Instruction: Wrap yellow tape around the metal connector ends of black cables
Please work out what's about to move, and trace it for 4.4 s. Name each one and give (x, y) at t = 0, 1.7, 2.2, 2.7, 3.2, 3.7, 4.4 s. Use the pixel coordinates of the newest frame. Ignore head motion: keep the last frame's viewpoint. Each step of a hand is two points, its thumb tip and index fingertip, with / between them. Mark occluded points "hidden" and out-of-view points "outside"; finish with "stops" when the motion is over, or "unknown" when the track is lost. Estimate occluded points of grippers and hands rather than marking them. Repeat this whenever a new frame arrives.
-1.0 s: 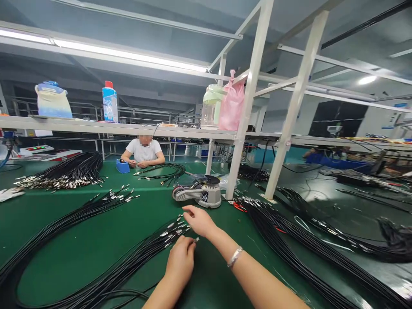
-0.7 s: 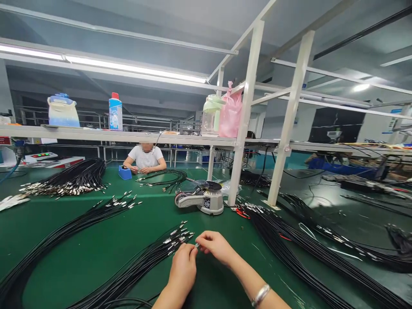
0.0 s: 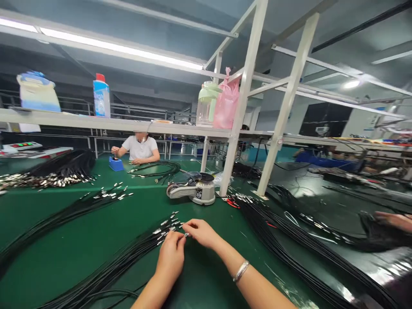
piece of yellow tape: hidden hidden (206, 170) (210, 208) (201, 228) (192, 237) (193, 237)
right hand: (183, 222)/(183, 227) (199, 180)/(199, 180) (208, 169)/(208, 168) (210, 204)/(212, 210) (201, 228)/(201, 234) (193, 237)/(196, 245) (193, 237)/(197, 246)

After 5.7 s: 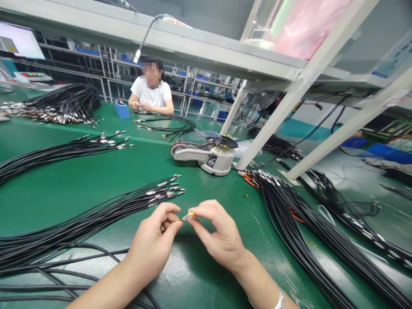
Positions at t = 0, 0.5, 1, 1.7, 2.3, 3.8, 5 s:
black cable with metal connector: (185, 218) (185, 218) (184, 216) (185, 214) (187, 215) (179, 210) (183, 213)
piece of yellow tape: (191, 214) (188, 215) (197, 195) (187, 218) (188, 218) (179, 210) (182, 213)
left hand: (179, 221)/(181, 211) (180, 222)/(187, 211) (179, 221)/(187, 218) (174, 223)/(187, 221) (173, 225)/(193, 219) (171, 215)/(180, 216) (176, 222)/(183, 212)
right hand: (195, 220)/(189, 212) (192, 221)/(184, 213) (190, 213)/(195, 196) (187, 220)/(189, 233) (186, 220)/(190, 232) (187, 214)/(180, 214) (184, 214)/(185, 220)

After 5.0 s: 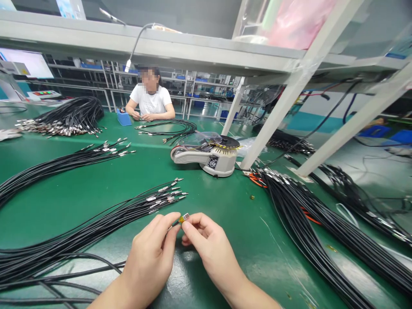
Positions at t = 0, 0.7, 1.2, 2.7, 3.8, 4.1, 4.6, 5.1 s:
black cable with metal connector: (182, 219) (179, 216) (180, 219) (182, 237) (193, 238) (188, 234) (191, 236) (193, 233)
piece of yellow tape: (181, 220) (179, 217) (179, 221) (182, 240) (193, 238) (193, 232) stops
left hand: (175, 229)/(182, 218) (174, 224)/(178, 224) (177, 222)/(176, 229) (180, 241)/(171, 257) (193, 239)/(190, 257) (184, 243)/(186, 246) (185, 242)/(188, 245) (191, 238)/(190, 244)
right hand: (182, 220)/(184, 227) (181, 221)/(181, 223) (181, 222)/(181, 227) (182, 240)/(183, 233) (196, 238)/(195, 243) (200, 228)/(202, 232) (199, 233)/(201, 235) (199, 233)/(202, 238)

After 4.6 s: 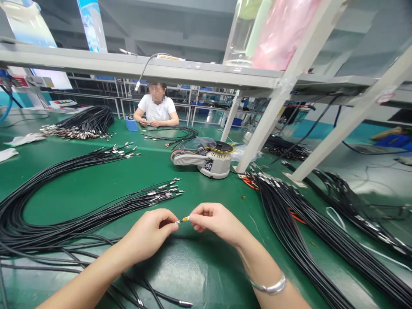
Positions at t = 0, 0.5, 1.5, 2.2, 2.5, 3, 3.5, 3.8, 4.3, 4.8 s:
left hand: (178, 225)/(180, 228) (182, 222)/(182, 227) (183, 221)/(187, 221) unknown
right hand: (188, 217)/(190, 220) (189, 217)/(191, 223) (188, 217)/(192, 221) (186, 216)/(191, 220) (188, 217)/(192, 220) (188, 212)/(190, 219) (187, 212)/(190, 219) (185, 214)/(188, 221) (185, 218)/(187, 224) (183, 221)/(187, 228)

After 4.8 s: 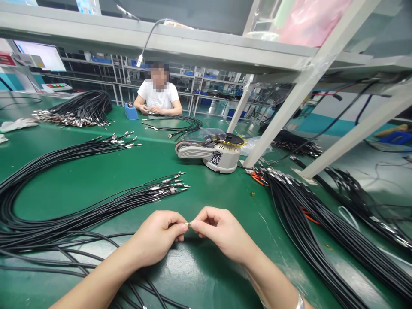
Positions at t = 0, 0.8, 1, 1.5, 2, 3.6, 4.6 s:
black cable with metal connector: (189, 225) (189, 225) (188, 226) (186, 228) (190, 222) (195, 209) (199, 208)
piece of yellow tape: (189, 225) hidden hidden hidden hidden (208, 206) (200, 207)
left hand: (188, 225)/(186, 239) (187, 225)/(182, 239) (186, 224)/(180, 241) (186, 227)/(180, 242) (190, 221)/(190, 232) (176, 221)/(169, 230) (197, 213)/(204, 208)
right hand: (191, 222)/(195, 230) (192, 224)/(195, 231) (191, 225)/(193, 232) (188, 227)/(190, 234) (193, 220)/(193, 224) (212, 194)/(213, 211) (205, 202)/(203, 203)

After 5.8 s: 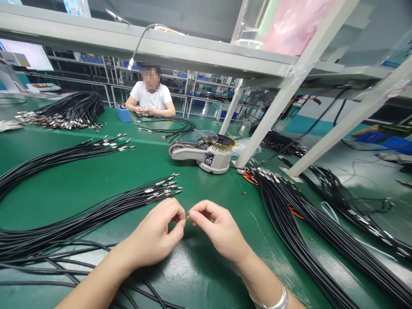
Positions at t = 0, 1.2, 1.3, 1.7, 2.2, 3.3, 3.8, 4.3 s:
black cable with metal connector: (187, 218) (187, 206) (187, 208) (183, 206) (184, 207) hidden hidden (172, 195)
piece of yellow tape: (187, 218) (186, 208) (186, 210) (183, 207) (184, 209) hidden hidden (172, 196)
orange-handled scissors: (250, 177) (250, 177) (250, 177) (250, 177) (250, 177) (248, 166) (221, 220) (200, 222)
left hand: (181, 222)/(183, 229) (183, 214)/(192, 209) (184, 214)/(192, 211) (183, 210)/(186, 222) (189, 216)/(184, 211) unknown
right hand: (193, 208)/(194, 214) (186, 210)/(188, 214) (187, 208)/(189, 212) (192, 203)/(190, 197) (194, 201)/(189, 198) (250, 168)/(245, 165) (231, 227)/(221, 216) (194, 224)/(188, 199)

